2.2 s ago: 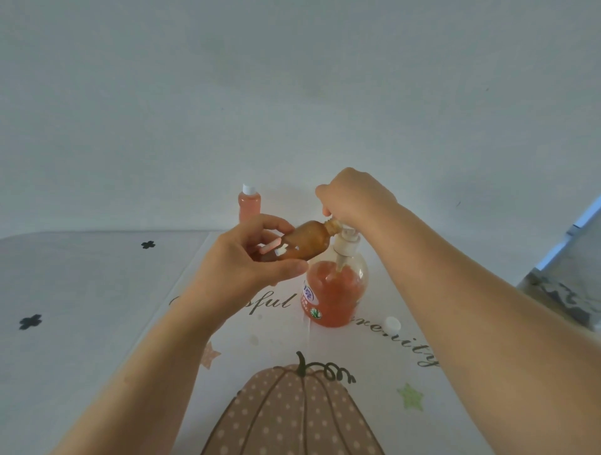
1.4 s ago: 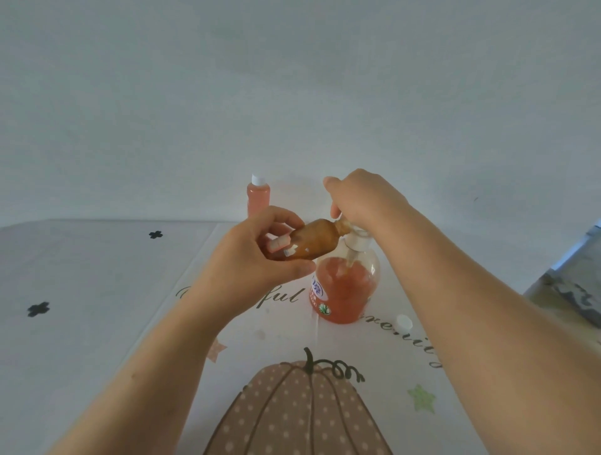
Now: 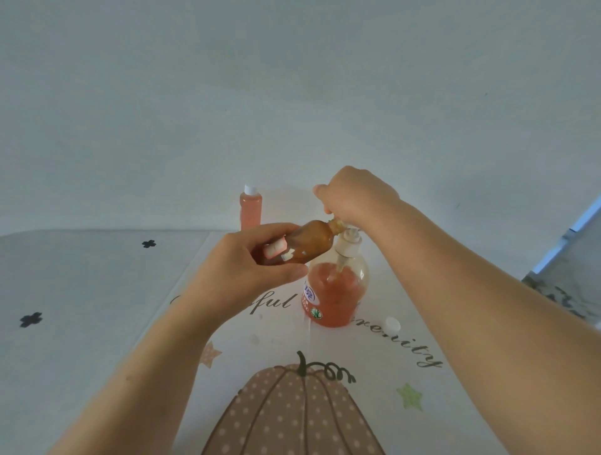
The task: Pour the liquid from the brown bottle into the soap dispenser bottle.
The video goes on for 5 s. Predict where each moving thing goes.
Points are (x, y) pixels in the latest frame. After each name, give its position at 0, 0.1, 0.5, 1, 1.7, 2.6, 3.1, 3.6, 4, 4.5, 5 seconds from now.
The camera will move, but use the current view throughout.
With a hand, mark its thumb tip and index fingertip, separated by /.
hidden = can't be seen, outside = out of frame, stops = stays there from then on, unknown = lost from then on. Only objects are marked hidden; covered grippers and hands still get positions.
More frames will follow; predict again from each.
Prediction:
right hand: (327, 188)/(328, 208) (328, 190)/(327, 208) (329, 207)/(323, 219) (331, 194)/(329, 208) (330, 211)/(322, 219) (329, 207)/(323, 217) (334, 195)/(334, 208) (325, 203)/(322, 218) (328, 195)/(327, 210) (326, 200)/(324, 214) (327, 200)/(324, 215)

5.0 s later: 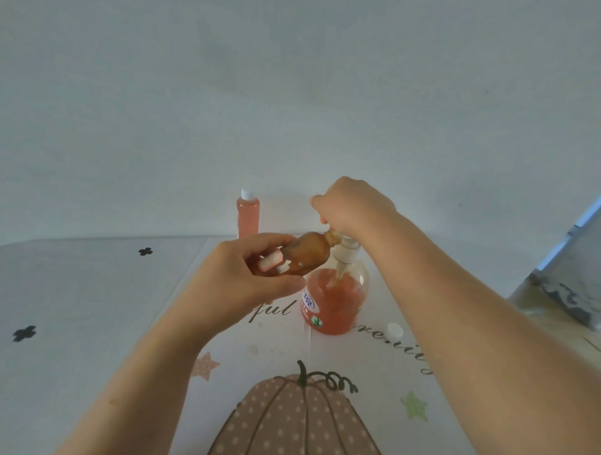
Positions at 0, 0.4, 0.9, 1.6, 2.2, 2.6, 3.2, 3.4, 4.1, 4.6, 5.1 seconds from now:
left hand: (307, 282)/(313, 243) (304, 277)/(313, 247) (302, 282)/(311, 260) (304, 275)/(313, 258) (306, 274)/(315, 251) (310, 279)/(312, 256) (306, 276)/(313, 252) stops
right hand: (326, 203)/(324, 217) (321, 190)/(324, 214) (324, 195)/(325, 220) (321, 195)/(324, 220) (328, 194)/(329, 214) (325, 205)/(322, 220) (327, 202)/(326, 213) (324, 204)/(321, 217) (322, 206)/(320, 218) (324, 204)/(323, 217) (327, 207)/(322, 220)

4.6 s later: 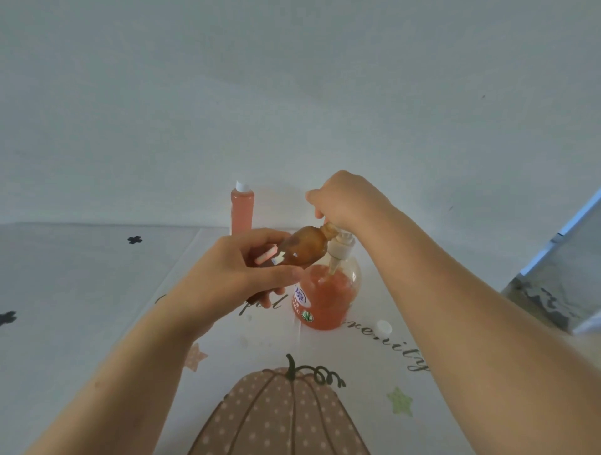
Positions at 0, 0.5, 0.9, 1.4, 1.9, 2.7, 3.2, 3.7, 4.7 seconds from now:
right hand: (319, 201)/(317, 214) (322, 205)/(316, 217) (319, 205)/(319, 218) (312, 209)/(313, 222) (315, 180)/(312, 202) (328, 199)/(321, 210) (329, 210)/(320, 218) stops

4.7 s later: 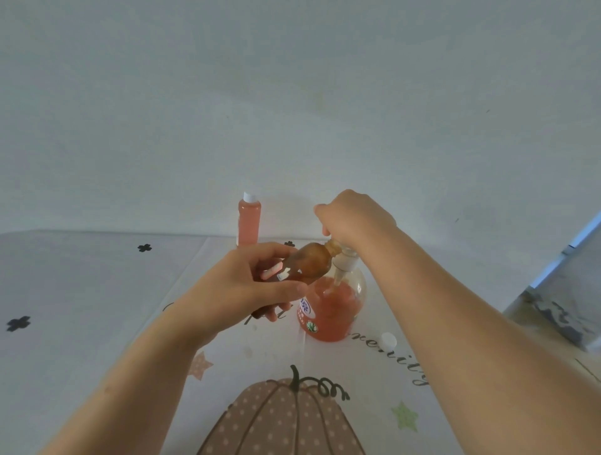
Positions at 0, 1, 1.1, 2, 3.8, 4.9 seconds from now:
left hand: (307, 289)/(310, 264) (312, 292)/(310, 261) (310, 291)/(308, 261) (305, 287)/(303, 247) stops
right hand: (331, 218)/(325, 229) (324, 225)/(320, 233) (322, 225)/(320, 232) (349, 228)/(346, 226) (348, 219)/(333, 221) (342, 221)/(334, 224)

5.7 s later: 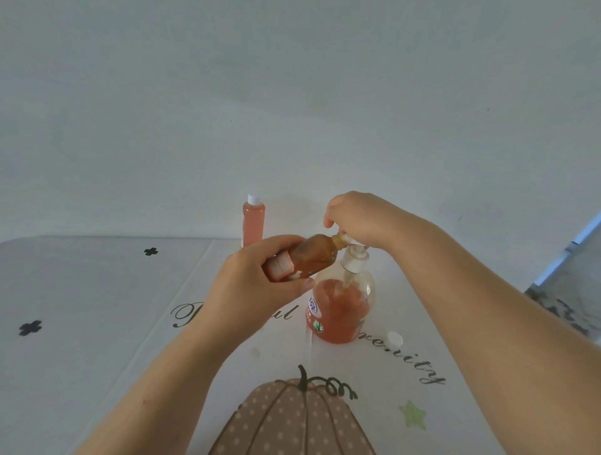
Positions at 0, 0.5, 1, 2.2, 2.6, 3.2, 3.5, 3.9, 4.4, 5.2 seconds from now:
right hand: (351, 226)/(340, 228) (346, 236)/(338, 233) (352, 226)/(335, 226) (345, 229)/(336, 233) (356, 220)/(341, 223) (343, 224)/(336, 227) (356, 221)/(340, 220) (346, 235)/(337, 230) (337, 203)/(338, 226) (340, 214)/(330, 223)

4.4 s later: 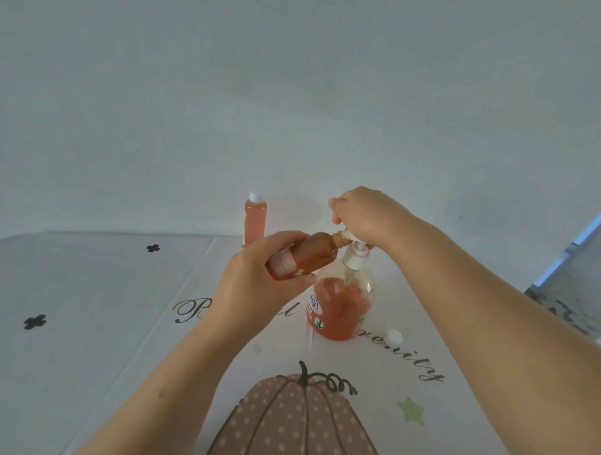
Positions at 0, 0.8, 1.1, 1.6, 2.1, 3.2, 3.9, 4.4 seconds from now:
right hand: (338, 200)/(339, 223) (342, 211)/(332, 220) (336, 204)/(337, 223) (352, 231)/(339, 226) (333, 207)/(335, 224) (339, 211)/(335, 225) (337, 202)/(337, 224) (344, 222)/(337, 234)

